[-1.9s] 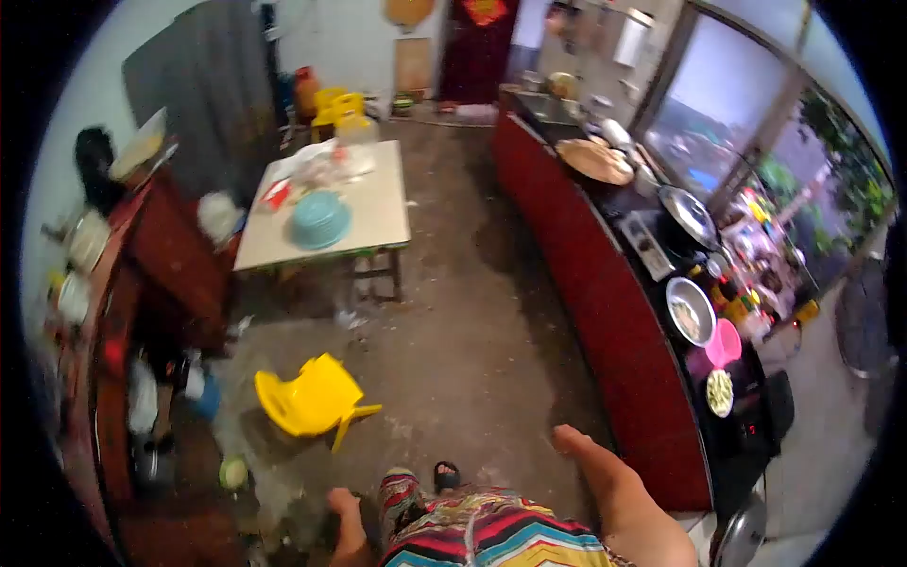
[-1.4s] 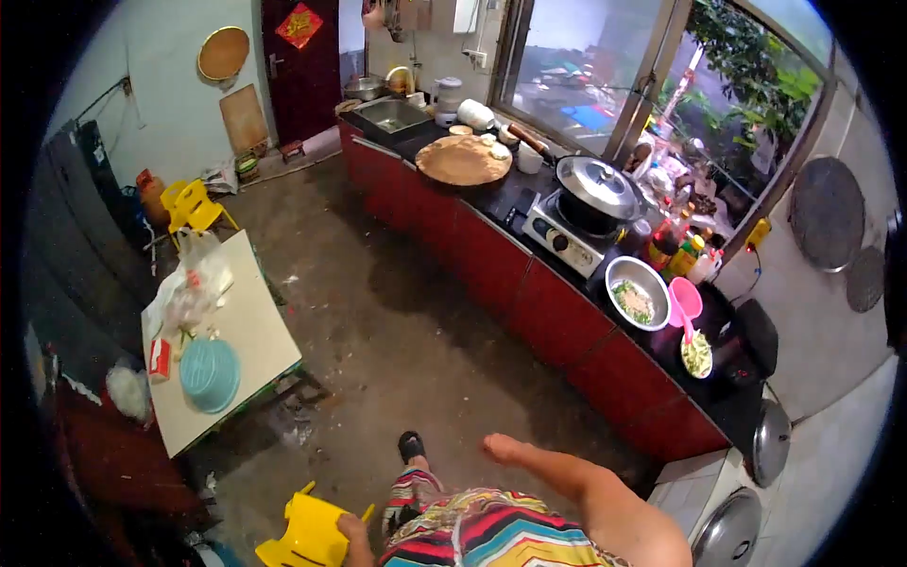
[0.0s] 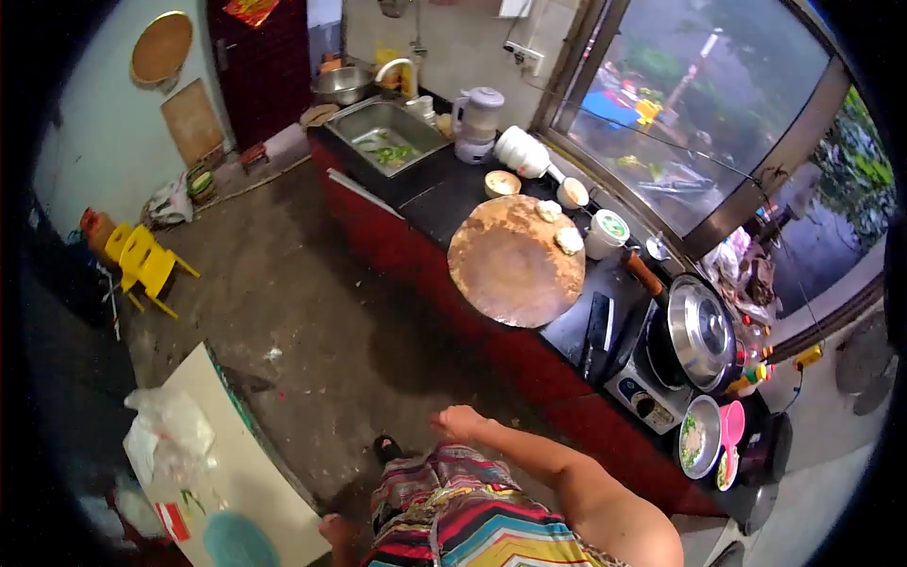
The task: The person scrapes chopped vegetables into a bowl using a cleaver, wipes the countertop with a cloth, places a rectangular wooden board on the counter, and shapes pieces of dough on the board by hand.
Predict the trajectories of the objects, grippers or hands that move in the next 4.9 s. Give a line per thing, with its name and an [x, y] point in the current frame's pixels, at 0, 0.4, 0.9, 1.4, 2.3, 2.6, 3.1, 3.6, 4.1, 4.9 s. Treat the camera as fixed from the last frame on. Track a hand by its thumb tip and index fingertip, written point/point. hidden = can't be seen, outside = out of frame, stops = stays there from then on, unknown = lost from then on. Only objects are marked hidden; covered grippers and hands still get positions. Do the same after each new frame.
round wooden chopping board: [516, 261] [517, 256] [514, 268] [487, 275] [407, 185] stops
black-handled cleaver: [598, 329] [598, 329] [598, 329] [598, 329] [598, 329] [598, 329] [589, 309] [440, 201] [397, 167] [395, 161]
larger lump of dough: [568, 240] [568, 240] [570, 235] [547, 241] [455, 170] [451, 180] [455, 167] stops
smaller lump of dough: [548, 210] [548, 210] [549, 209] [530, 221] [446, 146] stops
left hand: [341, 511]/[342, 518] [358, 348]/[359, 350] [462, 272]/[456, 282] [424, 269]/[427, 278] [349, 175]/[357, 185] [337, 179]/[339, 194] [413, 262]/[414, 269] [401, 238]/[404, 242] [326, 130]/[328, 133] [309, 136]/[311, 135]
right hand: [437, 426]/[439, 421] [539, 305]/[539, 305] [599, 264]/[585, 267] [576, 277]/[563, 286] [467, 193]/[471, 198] [557, 285]/[562, 284] [562, 325]/[573, 328] [449, 232]/[459, 222] [404, 179]/[411, 169] [392, 169]/[398, 157]

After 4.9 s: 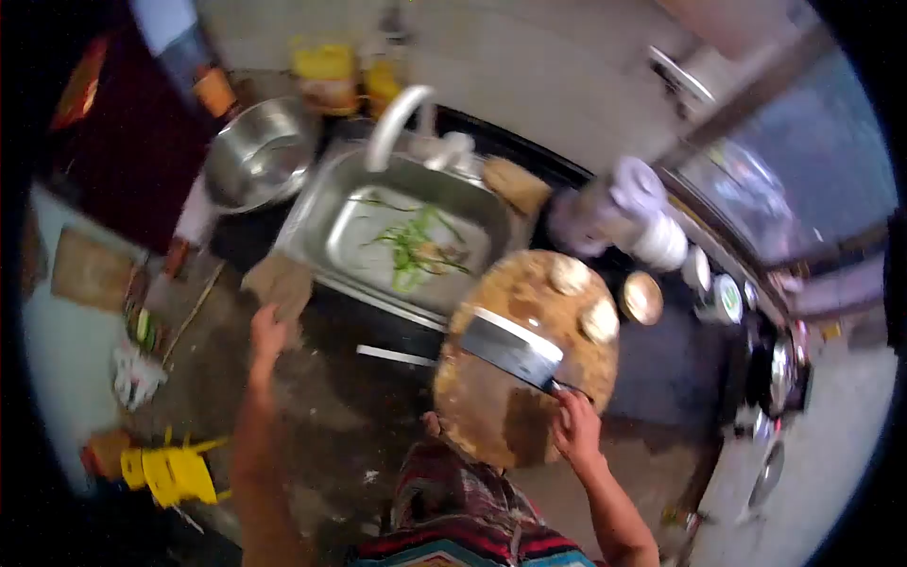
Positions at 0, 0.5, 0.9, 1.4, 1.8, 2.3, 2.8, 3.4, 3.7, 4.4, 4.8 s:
brown wiping cloth: [279, 288] [400, 406] [660, 449] [627, 385] [658, 342] [692, 362] [700, 350] [692, 383] [714, 342] [714, 396] [706, 404]
left hand: [284, 316]/[283, 306] [401, 452]/[405, 422] [644, 477]/[647, 454] [590, 448]/[588, 437] [622, 422]/[620, 415] [604, 268]/[602, 262] [610, 259]/[596, 240] [673, 296]/[674, 283] [695, 327]/[699, 314] [716, 314]/[711, 296] [701, 424]/[709, 414]
right hand: [556, 413]/[558, 393] [579, 453]/[578, 444] [676, 439]/[669, 422] [611, 412]/[615, 395] [641, 363]/[651, 338] [677, 375]/[693, 353] [685, 360]/[695, 340] [675, 399]/[692, 376] [702, 354]/[715, 337] [704, 408]/[716, 394] [692, 421]/[699, 411]

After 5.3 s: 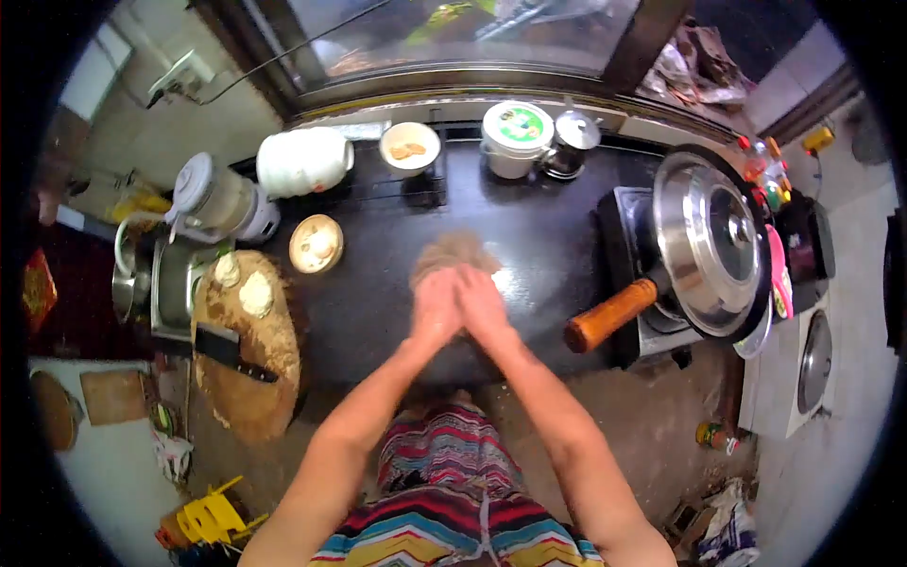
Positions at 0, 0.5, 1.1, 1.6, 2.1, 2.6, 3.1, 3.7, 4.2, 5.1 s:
brown wiping cloth: [455, 265] [389, 314] [569, 326] [498, 318] [506, 356] [515, 393] [398, 464] [330, 496] [182, 368] [147, 335]
left hand: [459, 302]/[460, 284] [380, 368]/[375, 343] [556, 361]/[565, 335] [493, 385]/[491, 356] [588, 313]/[589, 288] [512, 430]/[516, 413] [405, 539]/[378, 529] [306, 531]/[294, 527] [147, 412]/[135, 409] [199, 515]/[201, 514]
right hand: [464, 302]/[459, 281] [392, 363]/[377, 343] [569, 361]/[576, 333] [507, 371]/[497, 345] [577, 313]/[584, 288] [535, 418]/[527, 407] [398, 527]/[393, 523] [304, 513]/[305, 509] [241, 474]/[255, 476] [182, 493]/[186, 491]

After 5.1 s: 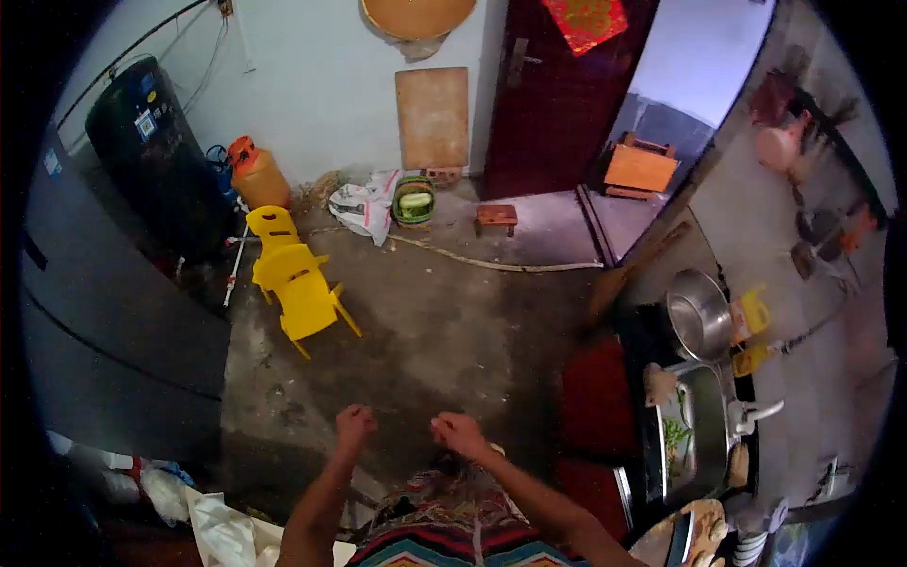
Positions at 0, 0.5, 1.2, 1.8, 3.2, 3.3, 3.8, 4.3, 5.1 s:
rectangular wooden board: [432, 119] [432, 119] [432, 119] [432, 119] [430, 115] [431, 122] [452, 182] [446, 324] [529, 559]
left hand: [369, 412]/[374, 417] [364, 240]/[370, 246] [363, 130]/[365, 134] [383, 83]/[385, 92] [388, 53]/[389, 57] [391, 56]/[391, 61] [437, 92]/[434, 98] [451, 226]/[444, 237] [526, 451]/[515, 455]
right hand: [434, 425]/[436, 429] [412, 267]/[413, 268] [415, 143]/[414, 150] [462, 83]/[460, 91] [490, 79]/[476, 81] [490, 85]/[476, 87] [467, 124]/[457, 126] [436, 198]/[439, 217] [645, 559]/[614, 558]

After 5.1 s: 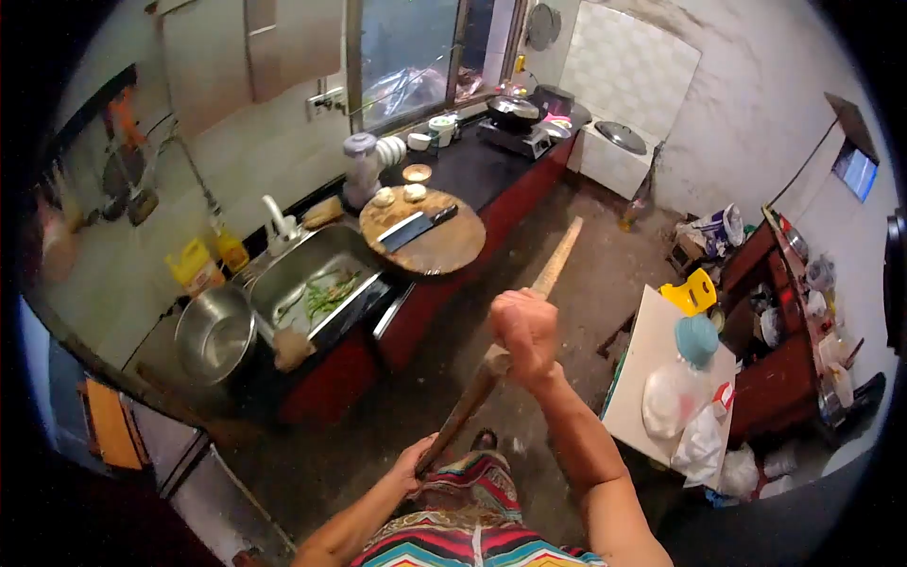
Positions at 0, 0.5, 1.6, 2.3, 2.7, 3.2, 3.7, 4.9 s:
round wooden chopping board: [422, 231] [422, 231] [422, 231] [422, 231] [422, 231] [420, 236] hidden [408, 250]
rectangular wooden board: [503, 347] [513, 237] [496, 196] [493, 188] [494, 198] [495, 201] [488, 203] [479, 203]
left hand: [433, 435]/[444, 439] [515, 326]/[529, 337] [529, 227]/[541, 225] [515, 207]/[533, 205] [489, 241]/[495, 248] [456, 263]/[452, 276] unknown
right hand: [502, 314]/[507, 334] [498, 156]/[492, 161] [440, 146]/[433, 145] [556, 185]/[562, 194] [533, 189]/[523, 199] [534, 193]/[524, 201] [521, 202]/[510, 211] [509, 203]/[499, 218]

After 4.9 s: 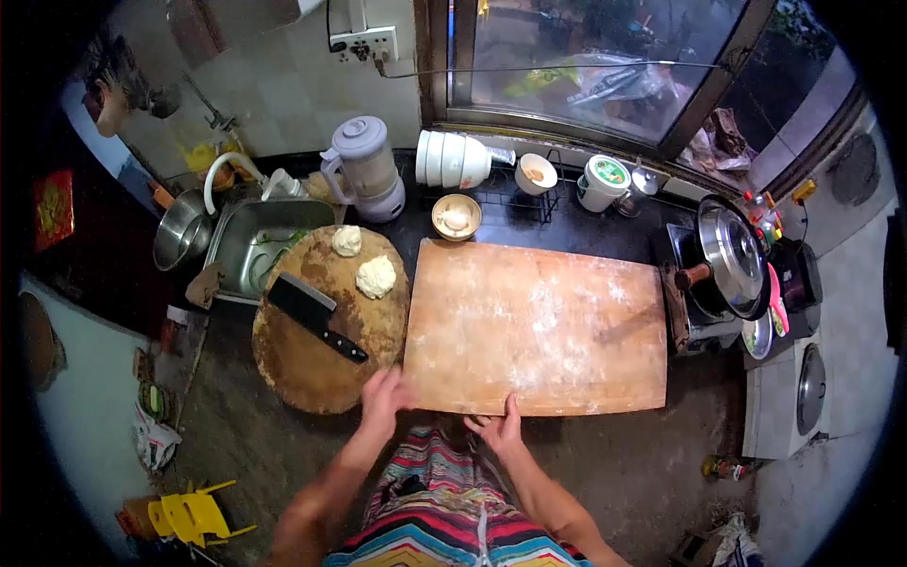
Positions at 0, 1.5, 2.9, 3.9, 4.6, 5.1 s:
rectangular wooden board: [539, 329] [542, 304] [540, 291] stops
small tan bowl of flour: [456, 217] [480, 215] [448, 211] stops
larger lump of dough: [376, 276] [376, 276] [376, 276] [378, 282] [372, 293] [422, 280]
left hand: [394, 367]/[401, 377] [462, 222]/[465, 219] [440, 238]/[439, 240] [397, 302]/[383, 278] [402, 323]/[356, 305] [403, 322]/[355, 303]
right hand: [514, 393]/[489, 390] [506, 362]/[491, 374] [528, 345]/[524, 355] [405, 331]/[406, 330] [355, 283]/[363, 278] [430, 261]/[427, 261]

